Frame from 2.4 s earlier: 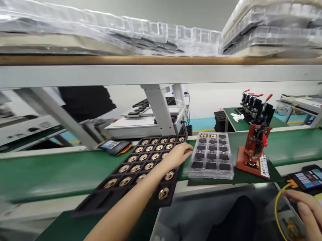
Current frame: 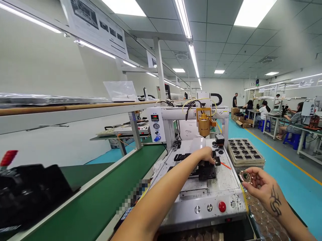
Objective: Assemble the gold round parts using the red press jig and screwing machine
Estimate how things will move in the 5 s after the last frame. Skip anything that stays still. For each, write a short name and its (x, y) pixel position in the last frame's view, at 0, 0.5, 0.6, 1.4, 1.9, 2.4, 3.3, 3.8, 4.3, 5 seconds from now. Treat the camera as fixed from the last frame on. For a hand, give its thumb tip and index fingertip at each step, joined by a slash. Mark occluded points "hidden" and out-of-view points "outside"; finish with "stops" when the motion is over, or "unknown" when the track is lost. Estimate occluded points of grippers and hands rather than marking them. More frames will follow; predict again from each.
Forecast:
gold round case: (245, 177) (212, 159) (211, 161) (206, 161) (206, 161) (206, 161) hidden hidden hidden hidden
gold round case: (213, 160) (205, 151) (198, 155) (166, 218) outside outside outside outside outside outside
left hand: (216, 160)/(213, 158) (209, 154)/(208, 151) (205, 158)/(204, 155) (168, 224)/(171, 208) outside outside outside outside outside outside
right hand: (242, 182)/(245, 173) (211, 162)/(215, 160) (210, 160)/(213, 161) (230, 179)/(231, 177) outside outside outside outside outside outside

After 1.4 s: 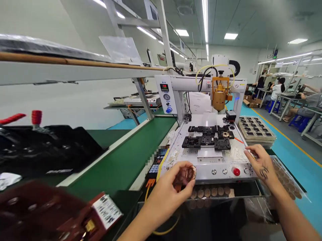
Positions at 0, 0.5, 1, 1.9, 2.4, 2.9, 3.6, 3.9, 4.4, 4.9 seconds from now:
gold round case: (190, 173) (205, 211) (205, 208) (204, 205) (198, 211) (198, 216) (199, 219) (199, 219) (198, 218) (191, 214)
brown round disc: hidden hidden hidden (221, 200) (213, 207) (206, 214) (200, 220) (200, 221) (199, 219) (191, 214)
left hand: (193, 178)/(194, 167) (205, 222)/(209, 209) (206, 218)/(209, 207) (210, 214)/(206, 202) (195, 209)/(201, 202) (194, 215)/(201, 203) (196, 219)/(204, 205) (200, 221)/(205, 206) (199, 223)/(203, 208) (195, 219)/(195, 215)
right hand: (244, 150)/(244, 149) (215, 200)/(211, 202) (213, 201)/(208, 198) (220, 198)/(224, 200) (214, 202)/(218, 208) (208, 209)/(215, 218) (203, 214)/(209, 223) (203, 216)/(209, 223) (204, 217)/(207, 213) (194, 211)/(199, 213)

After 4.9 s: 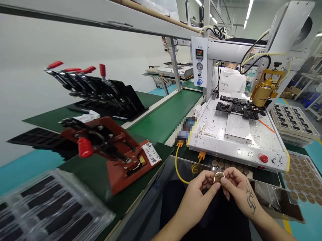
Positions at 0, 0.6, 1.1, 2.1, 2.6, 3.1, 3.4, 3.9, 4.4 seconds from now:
gold round case with brown disc: (141, 161) (141, 161) (141, 161) (138, 162) (61, 202) (38, 205) (62, 206) (118, 195) (124, 206)
gold round case: (219, 178) (207, 178) (181, 168) (145, 160) (121, 173) (114, 180) stops
brown round disc: (219, 178) (205, 181) (167, 182) (132, 167) (100, 184) (29, 220) hidden hidden hidden
red-handled press jig lever: (85, 147) (85, 147) (85, 147) (85, 147) (85, 147) outside (16, 184) (62, 157) (62, 157)
left hand: (221, 183)/(220, 180) (193, 186)/(197, 173) (81, 129)/(66, 159) (137, 163)/(131, 167) (15, 238)/(20, 223) outside outside outside/(71, 223) outside
right hand: (221, 177)/(222, 180) (210, 184)/(201, 172) (187, 169)/(181, 159) (146, 163)/(147, 159) (122, 175)/(125, 169) outside (57, 176)/(34, 184) (57, 234)/(58, 232) outside

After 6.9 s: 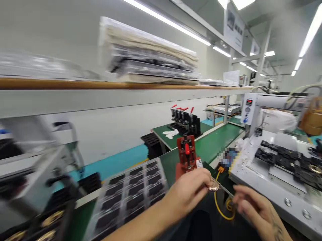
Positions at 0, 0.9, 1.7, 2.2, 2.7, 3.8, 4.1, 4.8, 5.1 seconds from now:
gold round case: hidden (314, 163) (310, 152) (289, 147) (271, 180) (258, 221) (259, 222) (261, 224) (268, 228)
gold round case: (214, 186) outside outside (317, 164) (312, 155) (312, 155) (312, 155) hidden hidden
left hand: (207, 183)/(211, 189) (312, 166)/(311, 160) (318, 159)/(314, 155) (293, 154)/(294, 150) (269, 183)/(275, 177) (255, 231)/(261, 222) (257, 232)/(261, 222) (259, 232)/(262, 223) (269, 239)/(270, 225)
right hand: (241, 202)/(233, 193) outside outside (309, 164)/(307, 165) outside (266, 227)/(258, 219) outside/(267, 238) outside (297, 235)/(290, 229)

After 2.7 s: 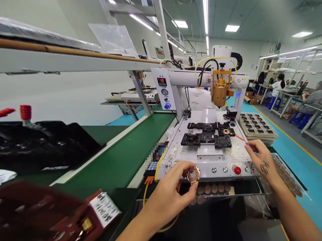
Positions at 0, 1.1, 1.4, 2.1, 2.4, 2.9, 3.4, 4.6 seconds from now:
gold round case: (193, 175) (198, 208) (199, 207) (201, 207) (205, 210) (193, 217) (189, 223) (192, 222)
brown round disc: hidden hidden hidden hidden (221, 202) (211, 207) (207, 217) (193, 224)
left hand: (192, 179)/(197, 168) (197, 220)/(200, 207) (199, 218)/(201, 206) (201, 216)/(202, 205) (206, 219)/(205, 205) (190, 215)/(197, 203) (182, 224)/(192, 209) (186, 226)/(195, 206)
right hand: (245, 145)/(244, 145) (206, 204)/(199, 202) (213, 213)/(207, 213) (216, 211)/(212, 212) (222, 199)/(219, 195) (210, 202)/(214, 207) (207, 211)/(213, 220) (196, 217)/(200, 226)

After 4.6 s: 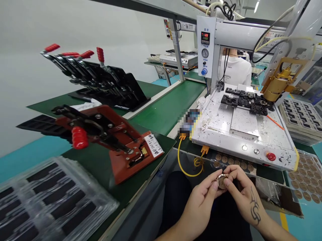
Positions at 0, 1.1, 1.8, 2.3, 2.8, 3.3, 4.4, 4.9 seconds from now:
gold round case: (222, 181) (207, 179) (203, 181) (192, 192) (155, 177) (116, 173) (109, 170) (57, 195)
gold round case: (143, 151) (143, 151) (143, 151) (143, 151) (143, 151) (143, 151) (86, 173) (13, 205)
brown round disc: hidden hidden hidden hidden hidden (101, 173) (16, 201) hidden
brown round disc: (222, 182) (207, 179) (203, 181) (193, 192) (156, 177) (116, 174) (109, 170) (57, 194)
red-handled press jig lever: (80, 137) (80, 137) (80, 137) (80, 137) hidden hidden (46, 91) (46, 91)
left hand: (219, 182)/(224, 170) (212, 181)/(209, 179) (207, 182)/(207, 183) (200, 181)/(201, 183) (97, 143)/(103, 151) unknown
right hand: (226, 178)/(227, 186) (210, 177)/(211, 180) (206, 179)/(210, 182) (200, 194)/(192, 175) (182, 162)/(179, 149) (162, 155)/(165, 142) (129, 164)/(132, 157) (52, 70)/(76, 92)

